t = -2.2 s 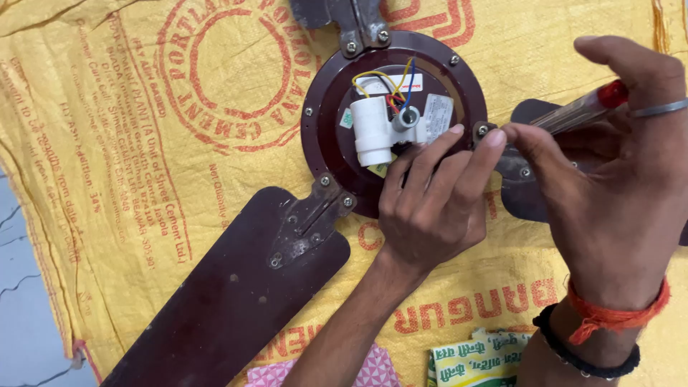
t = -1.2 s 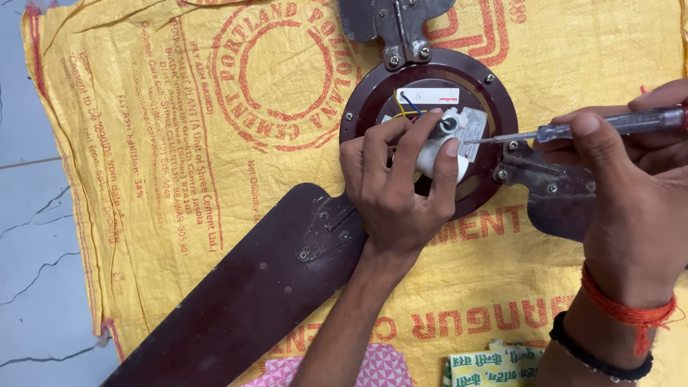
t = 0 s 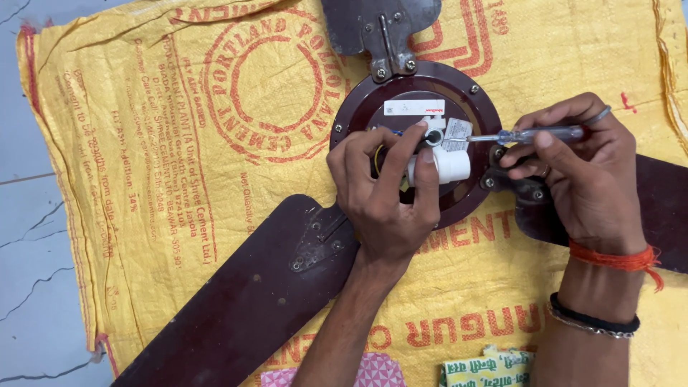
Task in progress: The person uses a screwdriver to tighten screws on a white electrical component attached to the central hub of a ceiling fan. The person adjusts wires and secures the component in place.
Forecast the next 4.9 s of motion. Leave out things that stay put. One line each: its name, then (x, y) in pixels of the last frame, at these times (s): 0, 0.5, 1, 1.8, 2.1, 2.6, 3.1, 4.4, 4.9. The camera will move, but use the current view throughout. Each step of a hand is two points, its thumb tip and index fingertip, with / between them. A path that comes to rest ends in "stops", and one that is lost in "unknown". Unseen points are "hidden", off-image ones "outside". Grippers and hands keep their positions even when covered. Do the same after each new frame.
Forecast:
clear tester screwdriver with red cap: (530, 135) (532, 139) (520, 146) (507, 156) (513, 151) (514, 154) (510, 152) (515, 155) (515, 154)
left hand: (423, 155)/(418, 128) (425, 156)/(426, 120) (422, 154)/(430, 115) stops
right hand: (539, 133)/(545, 121) (518, 143)/(545, 129) (512, 143)/(533, 140) (504, 150)/(509, 143) (498, 153)/(515, 140) (500, 148)/(513, 141) (497, 147)/(512, 139) (487, 160)/(515, 142) (487, 161)/(508, 143)

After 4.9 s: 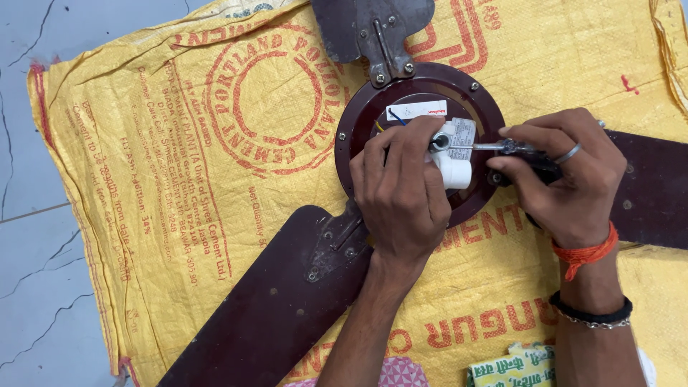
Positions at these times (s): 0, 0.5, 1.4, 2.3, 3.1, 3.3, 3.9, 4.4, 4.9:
clear tester screwdriver with red cap: (520, 149) (540, 139) (521, 142) (522, 151) (512, 141) (515, 144) (505, 143) (505, 141) (512, 142)
white capacitor with holder and wires: (449, 172) (446, 172) (402, 147) stops
left hand: (423, 158)/(435, 118) (419, 155)/(432, 119) (441, 146)/(431, 119) (438, 148)/(431, 118) (443, 148)/(429, 125) (442, 147)/(429, 123) (443, 146)/(429, 123) (432, 153)/(427, 117) (441, 165)/(444, 116)
right hand: (494, 159)/(512, 139) (525, 138)/(531, 132) (514, 143)/(519, 131) (495, 169)/(522, 144) (508, 138)/(514, 129) (492, 155)/(511, 129) (500, 146)/(500, 128) (505, 139)/(507, 129) (508, 141)/(516, 134)

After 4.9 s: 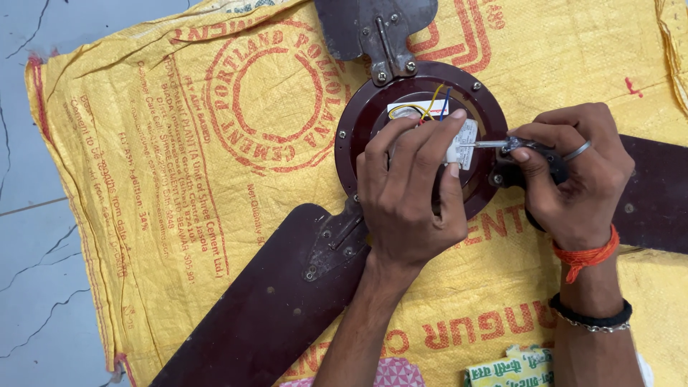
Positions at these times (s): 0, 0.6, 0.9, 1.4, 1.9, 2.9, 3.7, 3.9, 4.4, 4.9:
clear tester screwdriver with red cap: (520, 144) (529, 138) (528, 139) (526, 141) (527, 147) (525, 155) (525, 155) (524, 155) (517, 161) (517, 161)
left hand: (449, 166)/(454, 116) (452, 160)/(459, 121) (448, 161)/(456, 122) (450, 165)/(455, 122) (448, 167)/(454, 121) (443, 164)/(456, 123) (440, 170)/(454, 121) (440, 167)/(453, 124) (432, 178)/(454, 121) (422, 175)/(454, 120)
right hand: (516, 143)/(525, 136) (533, 140)/(539, 134) (529, 138)/(536, 134) (530, 138)/(529, 136) (508, 147)/(531, 140) (490, 160)/(517, 143) (498, 155)/(524, 143) (498, 152)/(521, 143) (491, 156)/(506, 145) (496, 154)/(512, 149)

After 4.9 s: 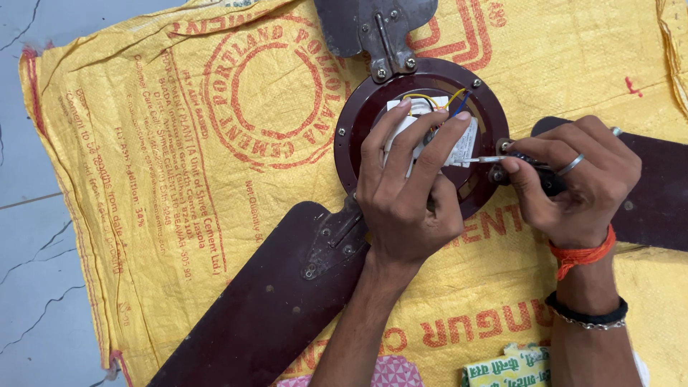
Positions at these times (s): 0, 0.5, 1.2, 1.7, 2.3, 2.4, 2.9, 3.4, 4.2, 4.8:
clear tester screwdriver with red cap: (520, 159) (528, 153) (524, 155) (519, 150) (542, 133) (543, 132) (550, 131) (518, 147) (518, 148) (523, 154)
white capacitor with holder and wires: (405, 134) (407, 133) (408, 142) (410, 140) (417, 122) (418, 122) (409, 131) (405, 146) (407, 153) (407, 155)
left hand: (426, 172)/(460, 117) (422, 167)/(459, 117) (426, 169)/(458, 117) (427, 165)/(448, 112) (412, 162)/(434, 119) (411, 162)/(434, 119) (414, 166)/(430, 128) (425, 169)/(435, 122) (429, 172)/(434, 122) (429, 173)/(434, 124)
right hand: (500, 151)/(516, 146) (512, 144)/(523, 145) (493, 157)/(513, 143) (502, 148)/(518, 141) (539, 134)/(545, 140) (539, 131)/(544, 138) (536, 130)/(550, 130) (529, 146)/(519, 149) (529, 152)/(522, 149) (493, 159)/(521, 143)

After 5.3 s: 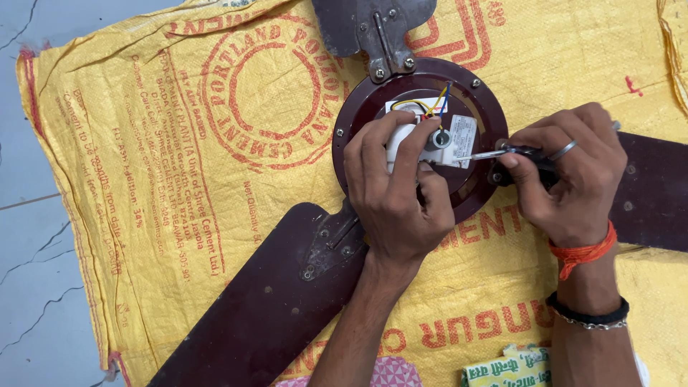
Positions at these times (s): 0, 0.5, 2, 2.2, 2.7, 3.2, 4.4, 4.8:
clear tester screwdriver with red cap: (518, 152) (537, 146) (513, 154) (512, 157) (533, 154) (539, 156) (510, 163) (513, 162)
white capacitor with holder and wires: (402, 148) (406, 158) (402, 153) (404, 158) (405, 170) (419, 181) (465, 145) (462, 153)
left hand: (421, 172)/(430, 122) (429, 172)/(434, 123) (430, 172)/(438, 118) (429, 172)/(428, 107) (357, 158)/(368, 121) (356, 161)/(375, 129) (443, 156)/(434, 129) (444, 152)/(433, 129)
right hand: (499, 150)/(518, 144) (535, 141)/(546, 142) (494, 153)/(513, 147) (497, 151)/(510, 149) (539, 142)/(539, 151) (506, 161)/(532, 138) (479, 181)/(496, 125) (482, 172)/(490, 135)

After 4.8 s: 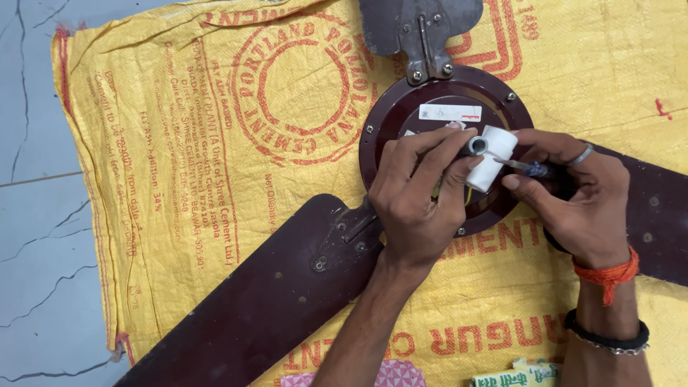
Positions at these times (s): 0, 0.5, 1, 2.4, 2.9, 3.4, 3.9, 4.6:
clear tester screwdriver with red cap: (540, 171) (546, 158) (555, 151) (554, 168) (555, 166) (563, 161) (562, 159) (560, 165)
white capacitor with holder and wires: (491, 157) (492, 147) (481, 127) (462, 118) stops
left hand: (477, 153)/(469, 129) (447, 159)/(443, 135) (450, 155)/(453, 137) (500, 171)/(488, 171) (498, 168)/(500, 161) (500, 174)/(499, 161) (501, 168)/(495, 161) (501, 172)/(493, 163)
right hand: (506, 179)/(518, 142) (521, 163)/(535, 128) (529, 155)/(531, 139) (517, 164)/(519, 161) (521, 166)/(522, 168) (529, 160)/(525, 161) (525, 158)/(524, 158) (521, 161)/(523, 160)

